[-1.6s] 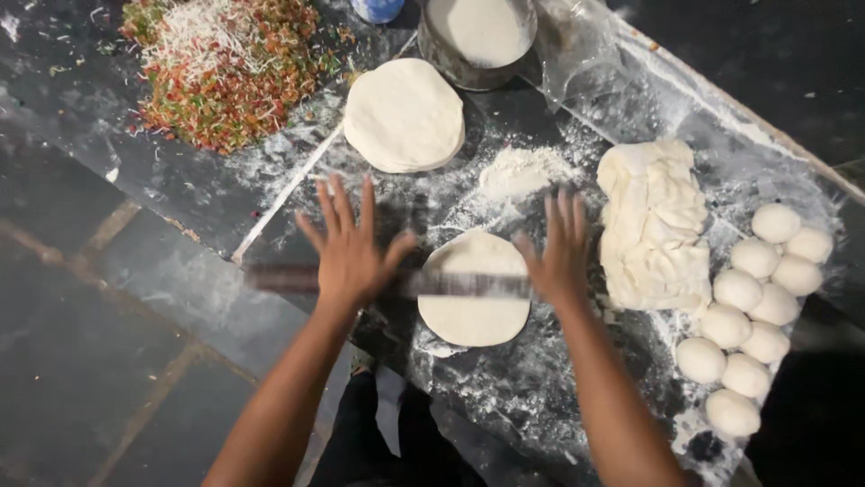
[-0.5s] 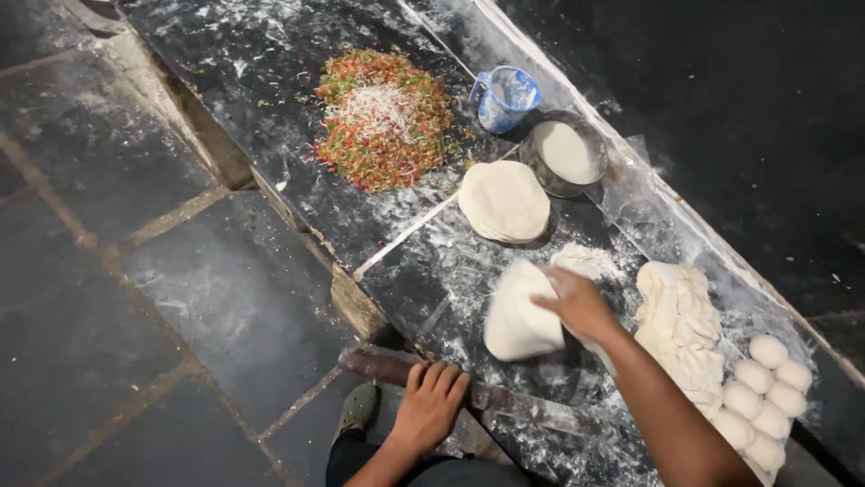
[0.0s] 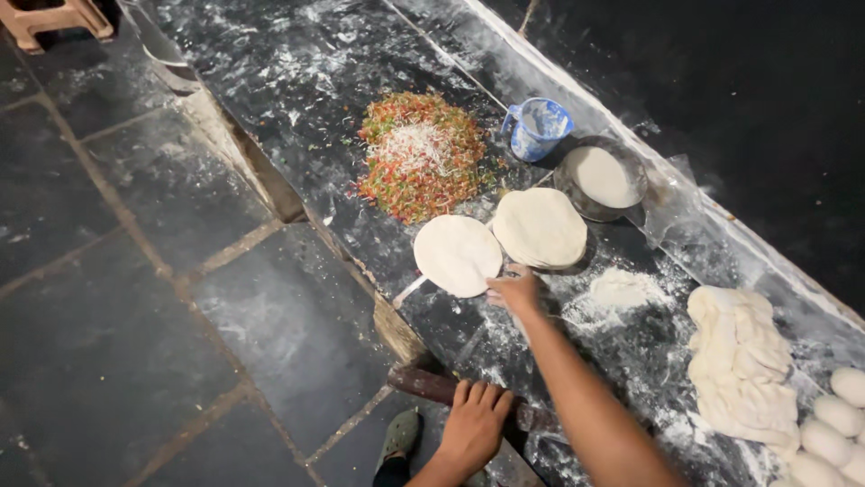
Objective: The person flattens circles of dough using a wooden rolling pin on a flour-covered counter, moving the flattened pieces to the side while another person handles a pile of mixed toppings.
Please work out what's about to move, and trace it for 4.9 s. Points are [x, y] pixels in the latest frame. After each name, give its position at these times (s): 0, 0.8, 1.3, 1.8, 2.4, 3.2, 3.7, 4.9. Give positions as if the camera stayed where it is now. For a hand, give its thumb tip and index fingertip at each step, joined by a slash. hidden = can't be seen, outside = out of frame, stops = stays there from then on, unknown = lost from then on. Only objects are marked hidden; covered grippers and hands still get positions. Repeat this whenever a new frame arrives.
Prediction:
long wooden rolling pin: [473, 399] [507, 423] [501, 427] [450, 401] [403, 401] [341, 401] [367, 402] [496, 371]
dough ball / round: outside outside outside [638, 393] [603, 283] [644, 302] [546, 379] [550, 369]
left hand: [500, 416]/[508, 392] [477, 426]/[479, 397] [480, 431]/[479, 397] [436, 429]/[418, 396] unknown
right hand: [490, 280]/[507, 263] [677, 445]/[695, 436] outside [617, 407]/[644, 380] [558, 298]/[595, 271] [635, 310]/[647, 286] [519, 411]/[545, 376] [572, 356]/[606, 321]

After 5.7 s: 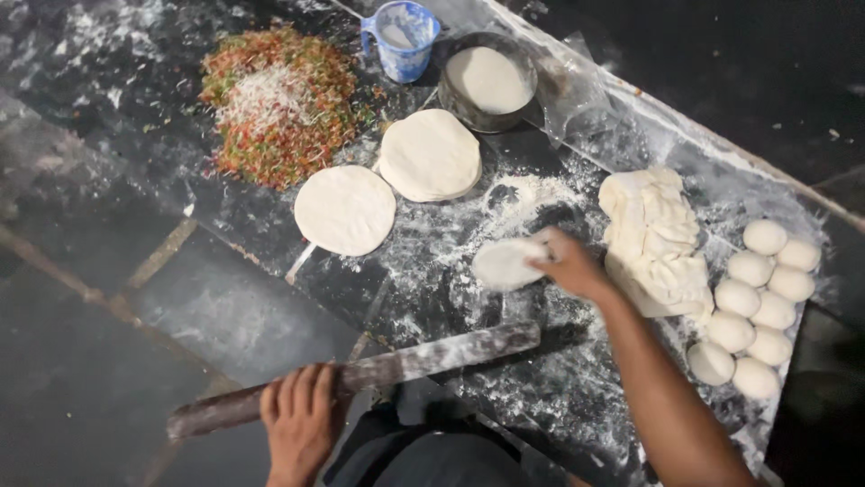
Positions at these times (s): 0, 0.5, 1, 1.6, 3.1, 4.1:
long wooden rolling pin: [358, 376] [332, 358] [406, 343] [429, 319] [379, 352] [422, 339]
dough ball / round: [510, 264] [494, 288] [475, 308] [475, 308] [531, 233] [483, 330]
left hand: [343, 386]/[328, 358] [324, 376]/[299, 359] [388, 365]/[374, 332] [436, 310]/[400, 262] [360, 373]/[343, 345] [407, 326]/[367, 283]
right hand: [521, 264]/[522, 240] [477, 333]/[490, 330] [553, 299]/[573, 264] [518, 295]/[545, 249] [531, 263]/[528, 255] [489, 250]/[509, 212]

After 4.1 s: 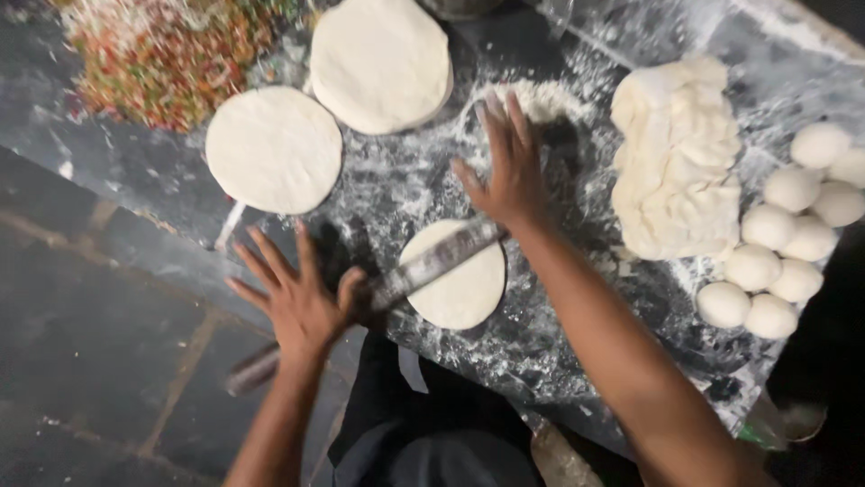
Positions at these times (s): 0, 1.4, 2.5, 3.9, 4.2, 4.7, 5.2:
long wooden rolling pin: [378, 295] [323, 324] [390, 262] [300, 329] [369, 313] [380, 286] [415, 358]
dough ball / round: [453, 275] [511, 243] [469, 245] [475, 285] [470, 269] stops
left hand: [360, 279]/[302, 233] [295, 362]/[273, 344] [412, 251]/[360, 173] [303, 354]/[251, 341] [349, 354]/[305, 330] [350, 237]/[286, 203] [412, 384]/[394, 338]
right hand: [456, 172]/[480, 118] [463, 279]/[465, 273] [535, 213]/[564, 172] [461, 322]/[454, 298] [516, 254]/[530, 223] [462, 152]/[478, 100] [522, 336]/[543, 261]

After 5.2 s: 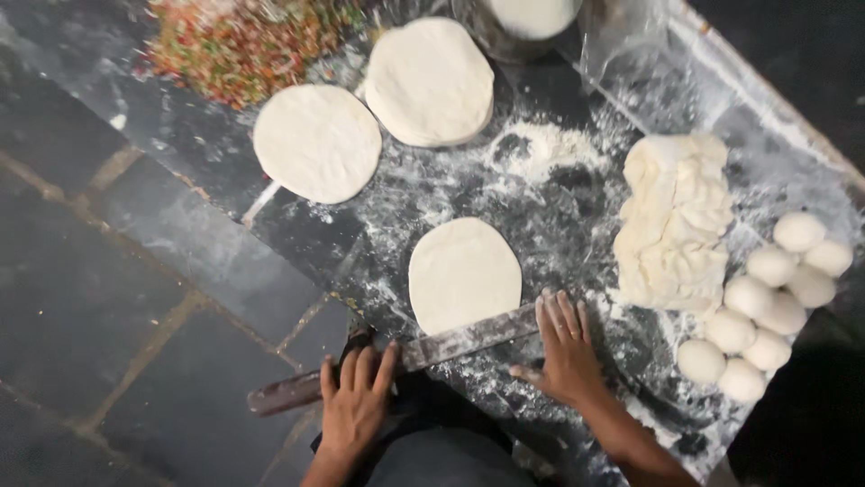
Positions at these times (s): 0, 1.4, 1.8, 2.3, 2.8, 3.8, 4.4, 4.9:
long wooden rolling pin: [406, 356] [401, 293] [420, 270] [438, 245] [403, 285] [285, 334] [296, 290] [297, 303]
dough ball / round: [465, 277] [465, 277] [465, 277] [465, 277] [503, 223] [323, 101] [298, 118] [298, 118]
left hand: [397, 381]/[389, 334] [347, 325]/[352, 287] [426, 263]/[390, 206] [410, 242]/[378, 195] [374, 284]/[375, 259] [264, 350]/[232, 336] [280, 322]/[241, 306] [296, 324]/[248, 308]
right hand: [508, 353]/[539, 287] [548, 273]/[559, 258] [532, 211]/[559, 168] [529, 237]/[571, 186] [550, 209]/[566, 189] [385, 108]/[388, 94] [706, 312]/[740, 311] [671, 333]/[714, 332]

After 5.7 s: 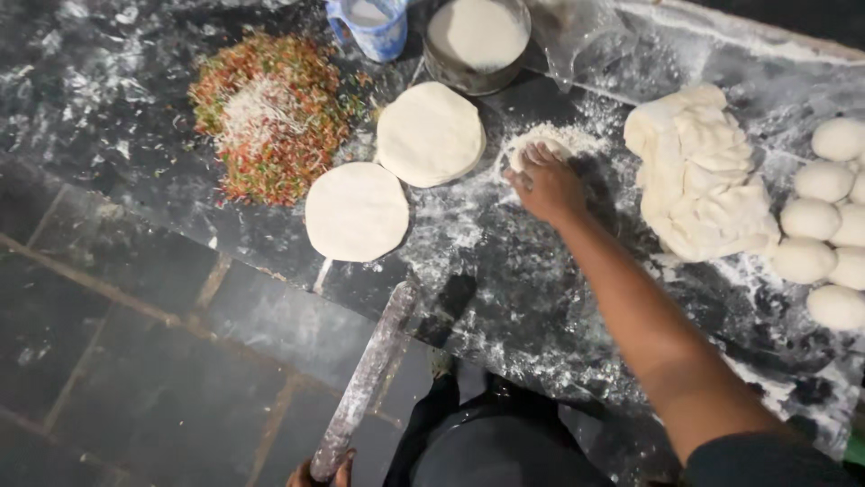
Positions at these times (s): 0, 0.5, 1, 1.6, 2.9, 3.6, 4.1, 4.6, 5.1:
long wooden rolling pin: [338, 440] [334, 442] [357, 402] [397, 334] [444, 351] [438, 322] [444, 358] [422, 361] [388, 340]
dough ball / round: [535, 156] [503, 146] [542, 259] [524, 273] [494, 300] [494, 300] [494, 300] [587, 190] [482, 305]
left hand: [345, 446]/[318, 449] [351, 445]/[315, 450] [354, 445]/[313, 442] [394, 376]/[353, 366] [449, 367]/[413, 333] [438, 286]/[388, 247] [445, 372]/[424, 348] [409, 381]/[379, 360] [389, 369]/[350, 359]
right hand: [516, 183]/[528, 156] [507, 155]/[514, 126] [566, 229]/[564, 207] [539, 265]/[546, 245] [546, 271]/[559, 225] [513, 259]/[526, 205] [521, 322]/[538, 259] [598, 212]/[593, 186] [499, 342]/[511, 298]

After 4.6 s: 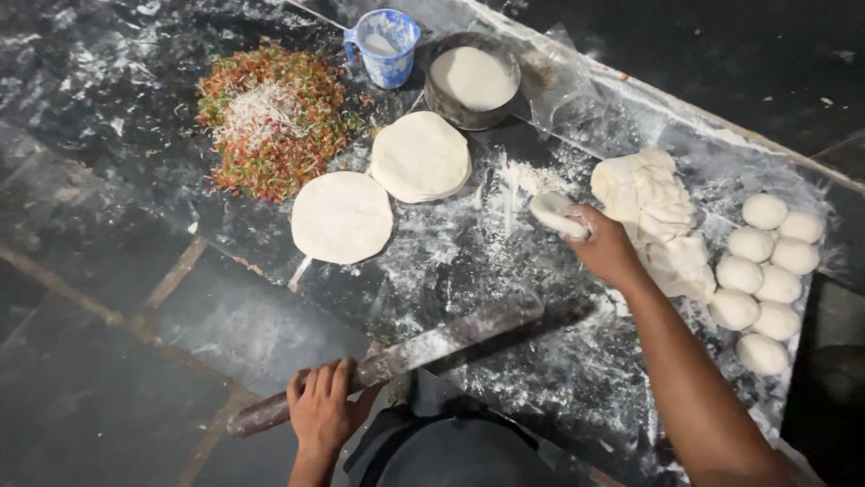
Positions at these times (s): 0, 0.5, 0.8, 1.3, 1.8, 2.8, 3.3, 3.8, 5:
long wooden rolling pin: [389, 363] [358, 340] [401, 346] [384, 323] [431, 338] [429, 387] [434, 416] [393, 375] [444, 357]
dough ball / round: [560, 215] [452, 313] [456, 319] [488, 321] [483, 303] [483, 303] [511, 346] [562, 294] [489, 319]
left hand: [374, 382]/[347, 359] [355, 368]/[318, 356] [385, 370]/[356, 344] [375, 358]/[340, 334] [412, 320]/[366, 288] [438, 394]/[375, 341] [401, 437]/[400, 404] [376, 414]/[346, 393] [449, 358]/[415, 318]
right hand: [566, 237]/[564, 212] [464, 350]/[479, 309] [517, 316]/[552, 280] [516, 323]/[516, 294] [493, 247]/[505, 201] [518, 352]/[532, 292] [512, 302]/[499, 279] [537, 312]/[526, 286] [549, 280]/[556, 239]

